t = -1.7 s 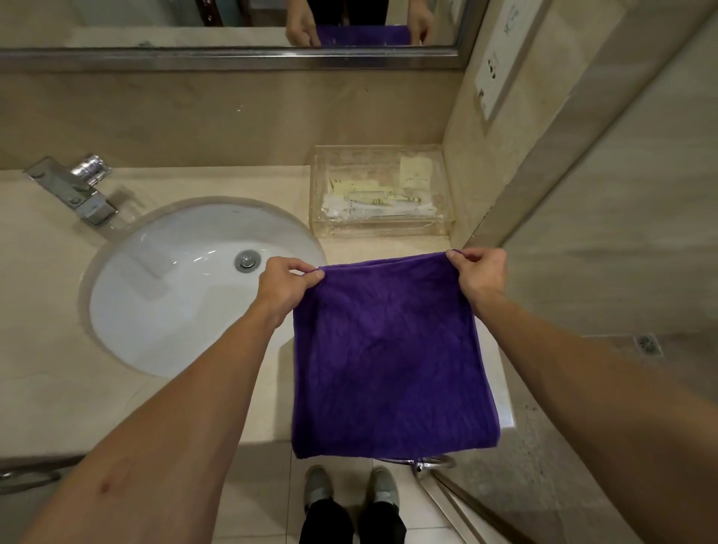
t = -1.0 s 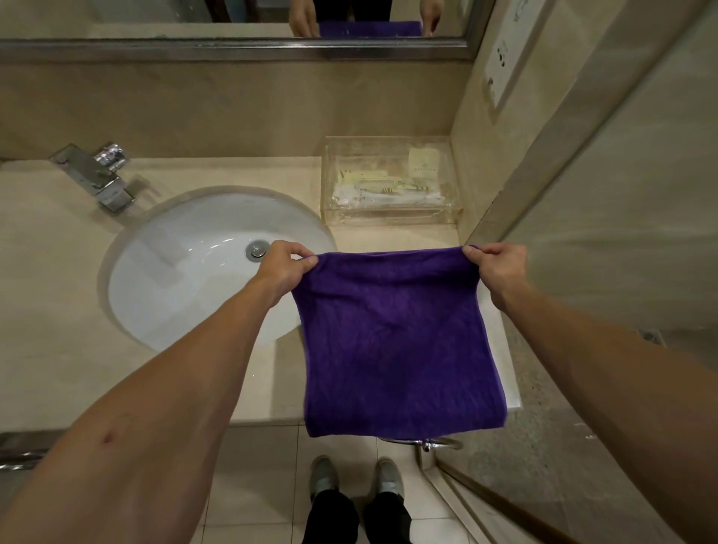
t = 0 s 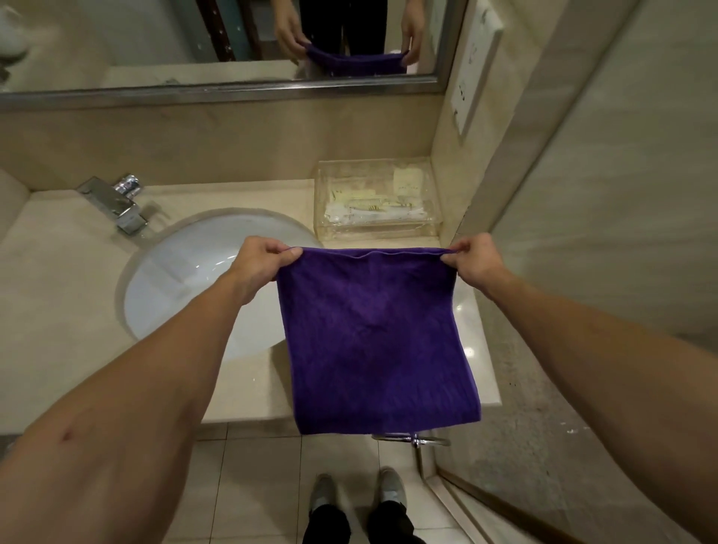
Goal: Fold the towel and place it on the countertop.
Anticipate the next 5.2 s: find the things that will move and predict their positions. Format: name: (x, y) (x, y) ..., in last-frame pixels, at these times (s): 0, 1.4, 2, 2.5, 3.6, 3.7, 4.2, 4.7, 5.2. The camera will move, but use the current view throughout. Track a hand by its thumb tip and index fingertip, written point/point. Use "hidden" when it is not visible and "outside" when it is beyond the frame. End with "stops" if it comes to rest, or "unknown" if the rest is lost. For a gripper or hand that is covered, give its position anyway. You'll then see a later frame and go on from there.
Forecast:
purple towel: (376, 340) (368, 405) (364, 402) (364, 376) (372, 350) stops
left hand: (301, 250)/(297, 261) (273, 410)/(265, 407) (273, 405)/(264, 410) (285, 341)/(278, 347) (306, 298)/(300, 305) (307, 299)/(301, 306) (307, 301)/(305, 304) (307, 302)/(308, 304) (304, 300)/(299, 301)
right hand: (442, 258)/(446, 256) (506, 392)/(511, 382) (488, 396)/(490, 386) (472, 354)/(472, 348) (444, 309)/(446, 309) (444, 310)/(446, 309) (444, 307)/(443, 295) (444, 307)/(441, 303) (446, 306)/(444, 304)

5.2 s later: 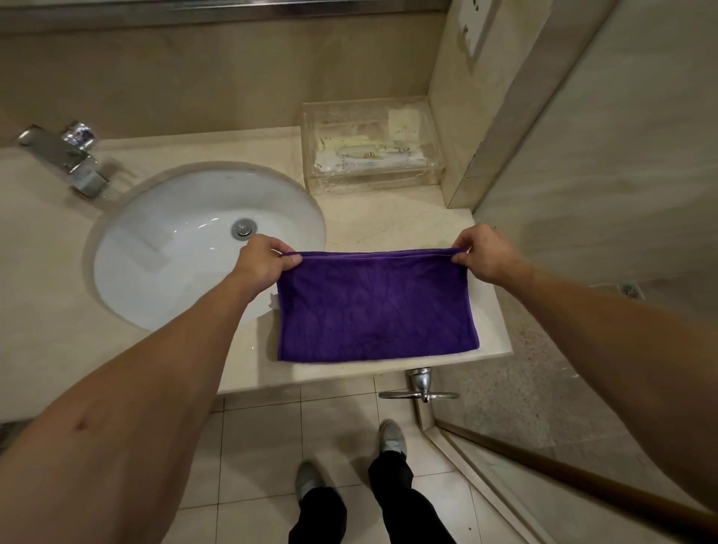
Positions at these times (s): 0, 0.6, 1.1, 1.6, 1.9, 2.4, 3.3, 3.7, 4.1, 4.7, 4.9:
purple towel: (377, 306) (379, 338) (378, 346) (376, 340) (376, 291) (360, 270) (376, 284) stops
left hand: (300, 259)/(295, 260) (293, 338)/(289, 329) (296, 391)/(303, 376) (354, 347)/(359, 308) (356, 301)/(351, 267) (367, 289)/(343, 258) (336, 223)/(320, 201) (338, 204)/(334, 202) (336, 201)/(331, 199) (342, 202)/(338, 196) (345, 209)/(342, 201)
right hand: (453, 257)/(451, 256) (477, 328)/(474, 319) (487, 365)/(465, 349) (414, 319)/(459, 309) (406, 264)/(444, 246) (364, 231)/(371, 197) (361, 210)/(361, 189) (363, 205)/(365, 189) (363, 205)/(359, 196) (372, 205)/(374, 191) (379, 213)/(380, 199)

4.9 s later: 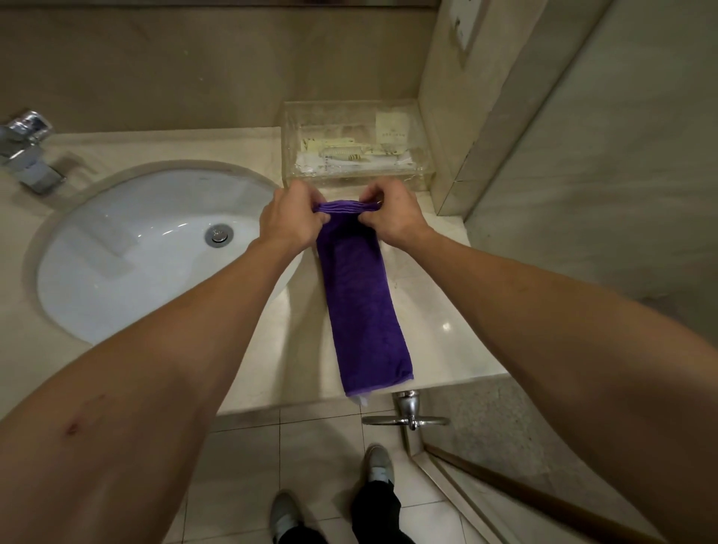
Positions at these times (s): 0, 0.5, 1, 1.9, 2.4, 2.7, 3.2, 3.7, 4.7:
purple towel: (361, 301) (366, 318) (365, 321) (369, 324) (366, 318) (367, 319) (369, 320) (369, 317) (361, 322)
left hand: (325, 211)/(323, 204) (333, 269)/(334, 259) (333, 319)/(344, 307) (343, 255)/(336, 238) (343, 272)/(334, 258) (342, 270)/(332, 258) (352, 274)/(343, 244) (341, 306)/(346, 271) (351, 398)/(353, 358)
right hand: (364, 217)/(364, 202) (379, 265)/(375, 251) (387, 316)/(379, 302) (364, 246)/(362, 241) (358, 267)/(356, 260) (358, 272)/(358, 256) (360, 276)/(364, 244) (368, 274)/(376, 241) (399, 399)/(387, 339)

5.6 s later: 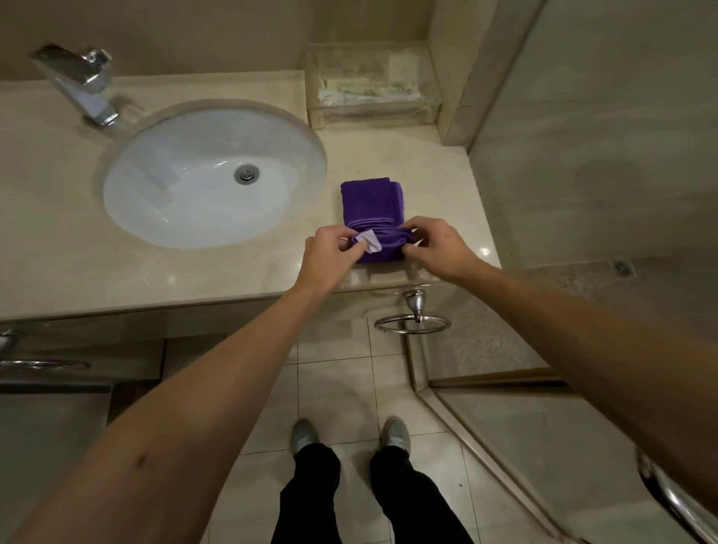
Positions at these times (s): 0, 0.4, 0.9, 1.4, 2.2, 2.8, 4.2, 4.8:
purple towel: (375, 221) (374, 219) (374, 218) (374, 216) (377, 222) (382, 231) (381, 254) (379, 251)
left hand: (364, 241)/(360, 237) (373, 232)/(352, 226) (370, 229)/(331, 211) (371, 235)/(338, 178) (360, 210)/(356, 185) (366, 255)/(365, 200) (373, 255)/(360, 242) (370, 255)/(357, 228)
right hand: (405, 247)/(396, 236) (397, 231)/(401, 233) (395, 231)/(409, 218) (381, 234)/(402, 178) (383, 205)/(382, 181) (403, 228)/(386, 196) (380, 261)/(393, 239) (379, 262)/(392, 231)

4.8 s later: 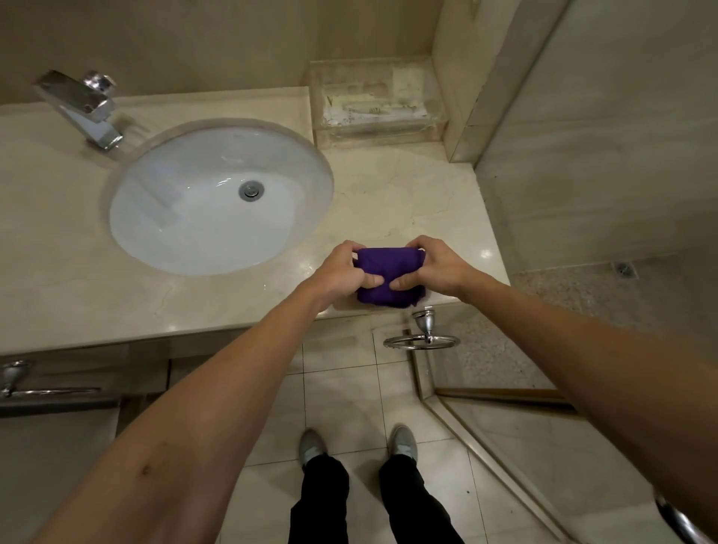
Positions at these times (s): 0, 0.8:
purple towel: (389, 276) (361, 63)
left hand: (381, 281)/(367, 253) (349, 61)/(337, 60)
right hand: (390, 289)/(402, 255) (359, 56)/(376, 42)

